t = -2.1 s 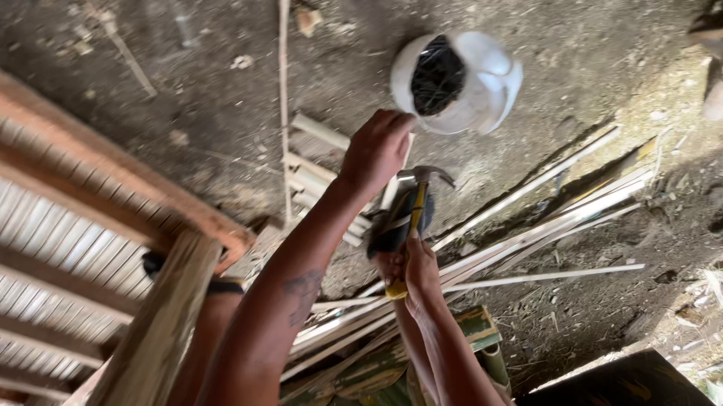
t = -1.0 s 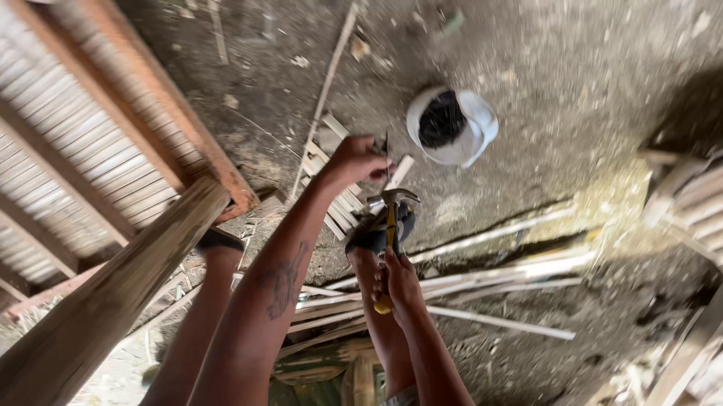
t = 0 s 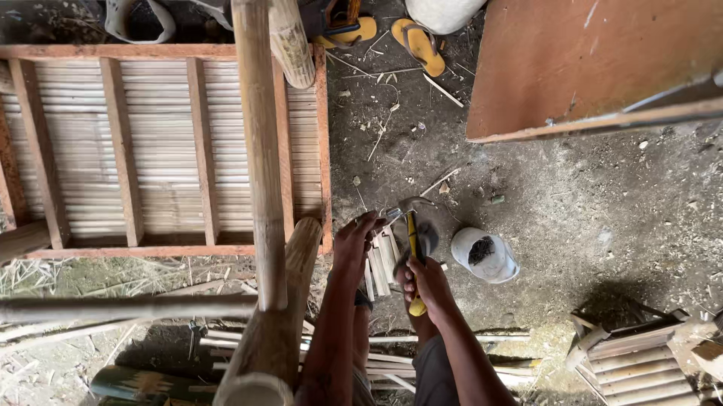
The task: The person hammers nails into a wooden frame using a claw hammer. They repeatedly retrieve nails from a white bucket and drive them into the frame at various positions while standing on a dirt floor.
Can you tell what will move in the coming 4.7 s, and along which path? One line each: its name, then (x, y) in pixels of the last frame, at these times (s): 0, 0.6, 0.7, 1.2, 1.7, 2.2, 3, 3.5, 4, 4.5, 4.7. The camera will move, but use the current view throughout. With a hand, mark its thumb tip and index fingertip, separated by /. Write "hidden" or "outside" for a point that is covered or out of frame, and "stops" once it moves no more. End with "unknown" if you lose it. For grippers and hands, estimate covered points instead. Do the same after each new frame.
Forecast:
yellow-handled claw hammer: (415, 248) (388, 104) (377, 101) (361, 113) (367, 97) (386, 95) (431, 82) (352, 99) (390, 95) (407, 96) (379, 89)
left hand: (372, 220)/(376, 217) (361, 73)/(358, 77) (357, 66)/(351, 67) (337, 74)/(334, 73) (331, 75)/(331, 75) (333, 72)/(334, 73) (311, 92)/(308, 92) (312, 93)/(309, 94) (315, 89)/(311, 90) (311, 97)/(310, 100) (313, 90)/(311, 90)
right hand: (412, 260)/(410, 269) (387, 114)/(384, 121) (375, 108)/(370, 117) (364, 120)/(359, 130) (370, 105)/(364, 113) (379, 104)/(371, 112) (400, 99)/(390, 105) (357, 101)/(351, 110) (385, 110)/(379, 117) (386, 99)/(374, 107) (374, 99)/(366, 106)

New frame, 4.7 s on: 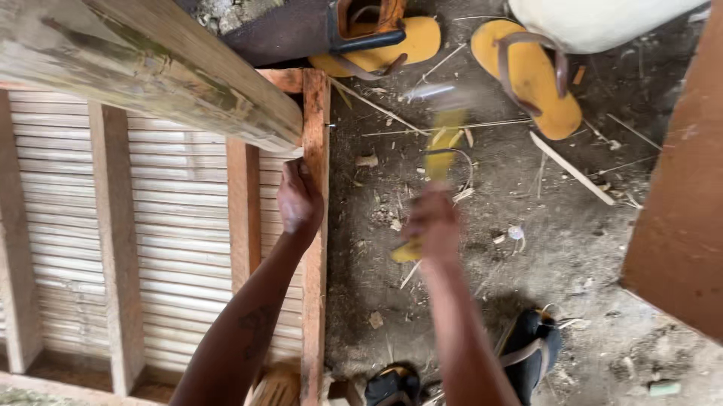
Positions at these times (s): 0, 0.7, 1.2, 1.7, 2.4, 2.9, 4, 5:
yellow-handled claw hammer: (438, 167) (396, 186) (371, 179) (422, 180) (436, 174) (445, 181) (413, 169) (433, 171)
handful of nails: hidden hidden hidden (377, 189) (401, 200) hidden hidden hidden
left hand: (302, 160)/(301, 158) (303, 165)/(302, 165) (309, 166)/(299, 146) (371, 175)/(374, 173) (397, 209)/(424, 200) (369, 148)/(375, 141) (340, 116)/(349, 107) (332, 116)/(340, 111)
right hand: (425, 189)/(407, 197) (383, 201)/(369, 220) (363, 194)/(363, 209) (388, 206)/(400, 209) (412, 214)/(421, 212) (438, 194)/(430, 206) (409, 188)/(392, 199) (431, 187)/(420, 201)

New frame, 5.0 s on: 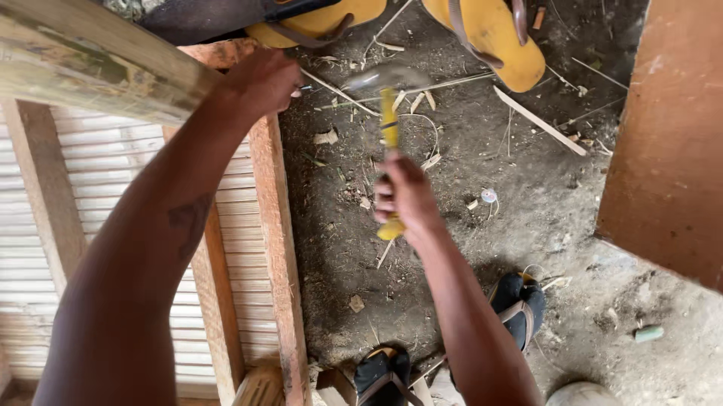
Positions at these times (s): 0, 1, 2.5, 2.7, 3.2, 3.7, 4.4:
yellow-handled claw hammer: (390, 140) (327, 155) (320, 129) (318, 142) (313, 154) (349, 129) (349, 129)
hand saw with orange and black handle: (226, 14) (226, 14) (226, 14) (226, 14) (226, 14) outside outside
steel nail: (304, 88) (279, 94) hidden hidden hidden hidden hidden
left hand: (280, 94)/(288, 88) (256, 150)/(247, 126) (250, 148)/(244, 131) (242, 147)/(227, 138) (242, 141)/(240, 137) (274, 144)/(230, 128) (273, 146)/(256, 146)
right hand: (390, 158)/(380, 174) (351, 171)/(341, 178) (343, 145)/(333, 169) (351, 150)/(336, 177) (319, 172)/(307, 195) (301, 42)/(298, 7) outside

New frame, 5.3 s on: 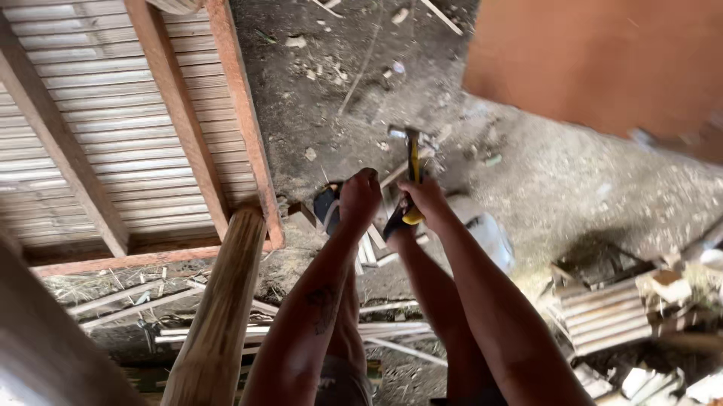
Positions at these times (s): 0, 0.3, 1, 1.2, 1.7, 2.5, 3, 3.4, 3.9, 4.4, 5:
yellow-handled claw hammer: (413, 169) (464, 270) (520, 328) (523, 333) (510, 338) (473, 198) (418, 200) (396, 194) outside outside outside
small bunch of nails: hidden hidden hidden hidden (478, 251) (385, 187) (389, 175) (371, 180) hidden hidden hidden
left hand: (375, 173)/(375, 172) (428, 235)/(423, 233) (459, 223)/(460, 217) (467, 223)/(467, 218) (480, 246)/(475, 246) (374, 175)/(369, 179) (378, 186)/(377, 180) (371, 177)/(373, 190) outside outside outside
right hand: (401, 188)/(402, 191) (443, 278)/(443, 282) (493, 334)/(486, 343) (496, 335)/(491, 346) (479, 340)/(473, 348) (448, 216)/(460, 223) (406, 219)/(413, 226) (389, 213)/(395, 223) (308, 24)/(308, 69) outside outside

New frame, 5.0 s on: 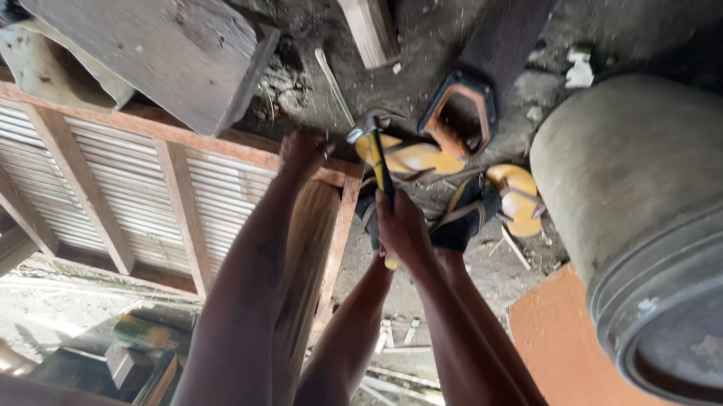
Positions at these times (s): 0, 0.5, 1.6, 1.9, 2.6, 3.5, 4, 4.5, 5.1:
yellow-handled claw hammer: (382, 175) (367, 164) (418, 111) (389, 95) (490, 92) (365, 187) (439, 104) (370, 184) (389, 136)
left hand: (334, 150)/(328, 146) (336, 163)/(330, 160) (314, 162)/(316, 156) (320, 161)/(324, 160) (289, 154)/(288, 159) (294, 140)/(291, 138) (294, 136)/(286, 137) (308, 129)/(312, 135) (347, 159)/(340, 160)
right hand: (378, 196)/(385, 212) (365, 181)/(378, 191) (403, 133)/(406, 147) (382, 122)/(388, 135) (424, 167)/(412, 175) (370, 195)/(374, 208) (417, 161)/(404, 184) (375, 186)/(379, 207) (389, 157)/(389, 181)

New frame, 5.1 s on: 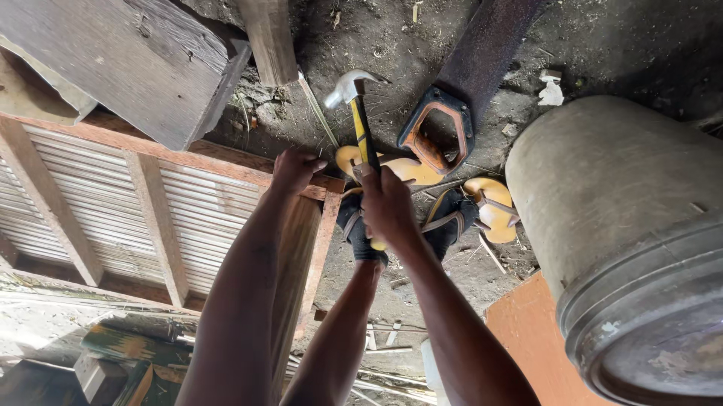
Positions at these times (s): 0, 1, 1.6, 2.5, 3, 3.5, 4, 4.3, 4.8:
yellow-handled claw hammer: (366, 147) (425, 97) (377, 158) (354, 164) (471, 103) (341, 204) (346, 200) (410, 241) (471, 405)
left hand: (325, 164)/(318, 165) (263, 164)/(278, 151) (365, 204)/(365, 205) (366, 198)/(370, 196) (364, 200)/(370, 193) (378, 192)/(364, 182) (308, 221)/(285, 208) (356, 250)/(347, 238) outside/(472, 397)
right hand: (366, 168)/(366, 191) (403, 148)/(392, 164) (386, 174)/(380, 181) (365, 185)/(365, 198) (417, 174)/(402, 166) (355, 178)/(366, 165) (351, 215)/(356, 234) (403, 258)/(402, 280) outside

